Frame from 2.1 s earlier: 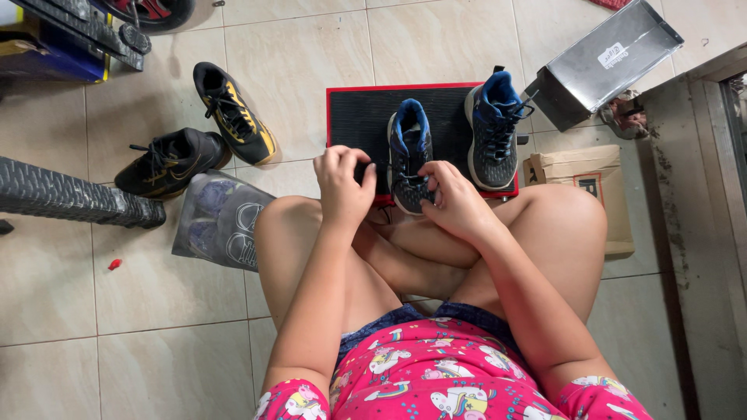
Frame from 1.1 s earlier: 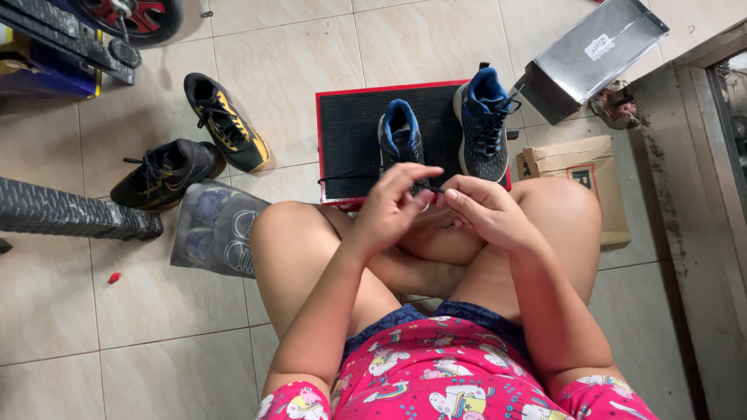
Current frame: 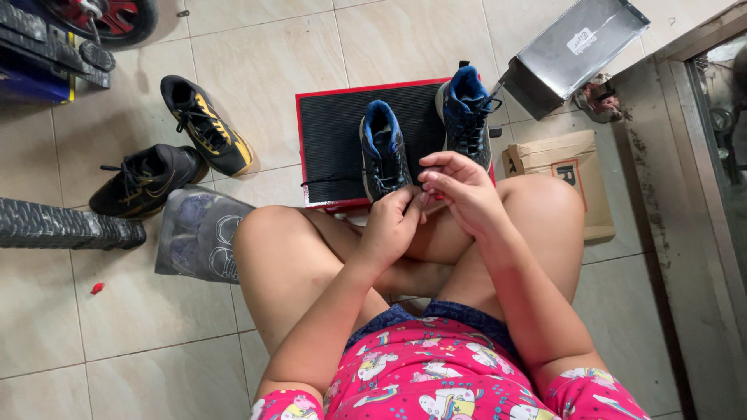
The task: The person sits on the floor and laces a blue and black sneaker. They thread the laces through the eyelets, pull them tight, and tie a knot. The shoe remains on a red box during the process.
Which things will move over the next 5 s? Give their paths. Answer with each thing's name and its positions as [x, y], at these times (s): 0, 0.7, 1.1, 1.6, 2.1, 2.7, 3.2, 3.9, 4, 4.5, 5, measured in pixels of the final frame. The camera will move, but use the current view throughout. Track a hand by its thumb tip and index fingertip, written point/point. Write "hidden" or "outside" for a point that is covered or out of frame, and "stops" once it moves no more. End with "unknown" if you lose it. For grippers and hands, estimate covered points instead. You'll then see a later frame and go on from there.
dark shoelace: [409, 190] [403, 179] [404, 178] [405, 177] [402, 175] stops
left hand: [424, 196]/[426, 202] [398, 176]/[392, 171] [396, 172]/[399, 165] [400, 172]/[401, 166] [401, 168]/[396, 165] [396, 170]/[396, 165] [382, 157]/[379, 155] [387, 188]/[389, 183] [395, 190]/[396, 187] [371, 176]/[368, 167] [370, 180]/[365, 176]
right hand: [434, 174]/[428, 163] [419, 176]/[413, 158] [409, 183]/[411, 181] [408, 178]/[411, 179] [406, 178]/[412, 168] [407, 172]/[421, 170] [403, 196]/[412, 177] [409, 182]/[402, 159] [409, 174]/[399, 163] [464, 167]/[457, 162] [415, 169]/[415, 165]

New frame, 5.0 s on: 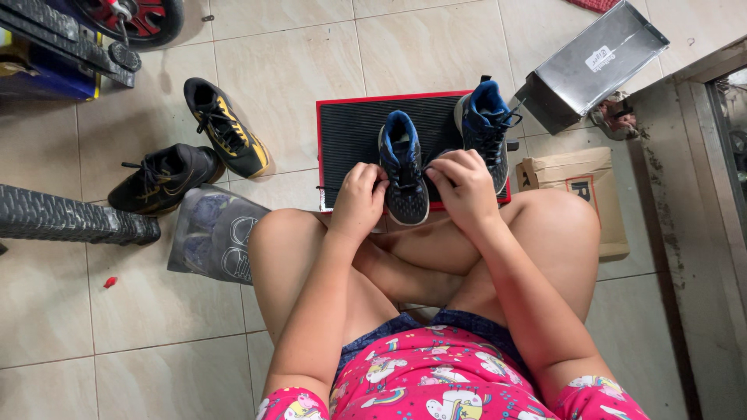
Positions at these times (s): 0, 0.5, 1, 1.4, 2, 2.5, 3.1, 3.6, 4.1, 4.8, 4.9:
dark shoelace: [414, 176] [416, 176] [421, 178] [416, 176] [410, 170] [411, 168] [405, 183] [394, 174] stops
left hand: [386, 181]/[381, 177] [383, 178]/[379, 176] [375, 173]/[370, 171] [392, 179]/[387, 162] [361, 172]/[365, 180] [360, 174]/[362, 183] [404, 190]/[404, 180] [388, 178]/[383, 180] [390, 179]/[383, 184] [389, 175]/[385, 180] [387, 173]/[385, 177]
right hand: [432, 171]/[432, 167] [450, 158]/[441, 161] [459, 157]/[452, 162] [453, 186]/[447, 192] [474, 166]/[464, 174] [484, 150]/[479, 148] [409, 187]/[410, 175] [405, 176]/[392, 167] [399, 174]/[389, 167] stops

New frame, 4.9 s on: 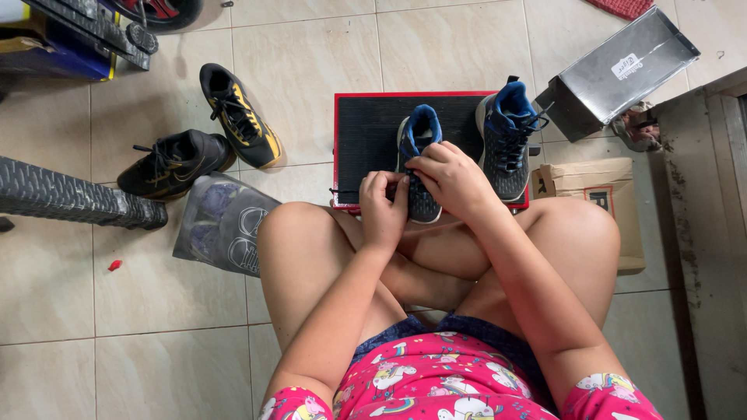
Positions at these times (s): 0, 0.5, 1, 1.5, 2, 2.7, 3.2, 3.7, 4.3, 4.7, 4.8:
dark shoelace: [410, 175] [414, 177] [412, 180] [412, 179] [414, 178] [417, 183] [420, 183] [427, 174] [417, 178] [423, 172] [422, 172]
left hand: [405, 177]/[402, 181] [408, 174]/[404, 171] [409, 175]/[400, 162] [406, 177]/[404, 177] [409, 176]/[402, 183] [410, 176]/[408, 175] [412, 177]/[409, 175] [408, 188]/[397, 173] [398, 181]/[396, 176] stops
right hand: [418, 176]/[410, 165] [420, 174]/[413, 164] [417, 176]/[411, 166] [421, 177]/[412, 168] [415, 173]/[413, 162] [421, 175]/[417, 167] [426, 176]/[420, 166] [487, 161]/[488, 151] [419, 171]/[422, 164] [436, 158]/[443, 157] [439, 155]/[443, 156]

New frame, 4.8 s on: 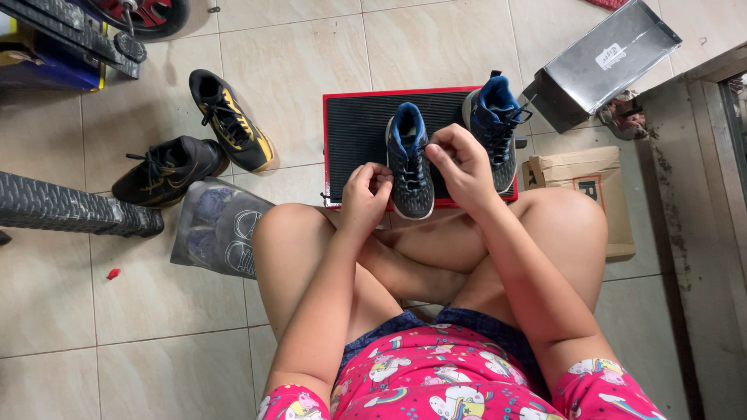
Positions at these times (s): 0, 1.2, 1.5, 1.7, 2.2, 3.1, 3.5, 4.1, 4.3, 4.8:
dark shoelace: [413, 166] [400, 173] [414, 165] [415, 167] [434, 178] [433, 183] [417, 187] [421, 174] stops
left hand: [388, 179]/[388, 174] [385, 187]/[385, 200] [356, 170]/[363, 183] [361, 173]/[356, 166] [428, 175]/[432, 157] [390, 216]/[389, 226] [446, 205]/[439, 215] [415, 180]/[411, 175] [413, 172]/[413, 165] [416, 169]/[414, 163]
right hand: [429, 148]/[433, 149] [406, 186]/[407, 184] [475, 143]/[468, 154] [479, 142]/[474, 155] [464, 157]/[472, 164] [549, 114]/[537, 132] [447, 184]/[447, 180] [431, 165]/[431, 162] [427, 176]/[428, 170] [422, 178]/[426, 180]

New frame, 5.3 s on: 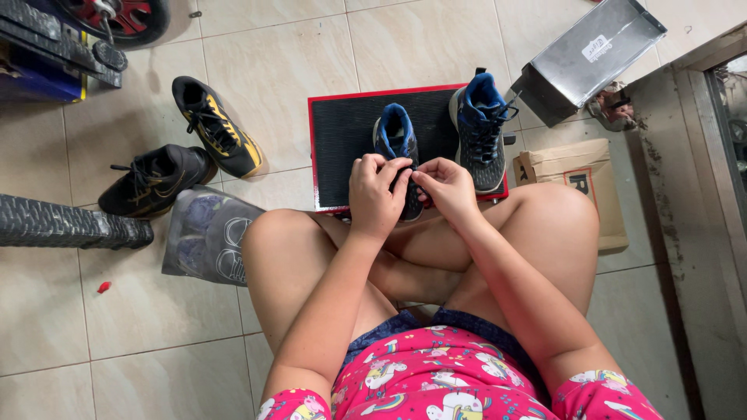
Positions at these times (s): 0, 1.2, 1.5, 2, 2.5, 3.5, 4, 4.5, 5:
left hand: [409, 170]/[406, 161] [404, 183]/[400, 164] [394, 190]/[380, 174] [423, 235]/[427, 236] [415, 198]/[416, 185] [407, 196]/[404, 178] [404, 190]/[395, 180] [387, 173]/[379, 166] [396, 159]/[398, 142]
right hand: [415, 173]/[417, 173] [478, 141]/[475, 137] [435, 168]/[438, 149] [425, 181]/[434, 178] [453, 144]/[445, 153] [426, 153]/[423, 141] [466, 142]/[456, 146] [424, 169]/[421, 154] [447, 159]/[437, 159]

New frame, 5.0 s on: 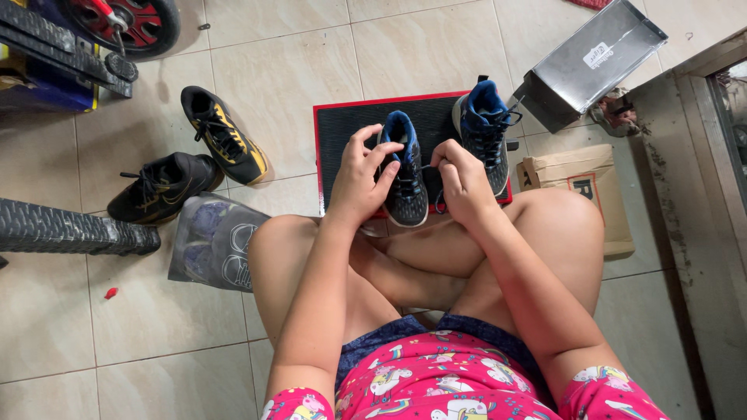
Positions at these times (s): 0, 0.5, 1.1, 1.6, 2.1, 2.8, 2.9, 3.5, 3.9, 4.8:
dark shoelace: [414, 176] [404, 175] [398, 176] [397, 176] [394, 174] [396, 172] [392, 170] [394, 186] [390, 172] [388, 173]
left hand: [397, 164]/[398, 147] [395, 158]/[391, 152] [394, 154]/[388, 151] [394, 154]/[388, 152] [385, 159]/[383, 144] [387, 159]/[384, 160] [387, 160]/[382, 159] [375, 169]/[391, 190] [344, 165]/[353, 165] [378, 172]/[376, 163]
right hand: [447, 164]/[437, 163] [415, 172]/[406, 158] [403, 181]/[405, 173] [402, 180]/[403, 172] [395, 176]/[401, 166] [396, 177]/[400, 164] [397, 175]/[397, 164] [419, 235]/[412, 238] [404, 212]/[406, 203] [387, 195]/[389, 191]

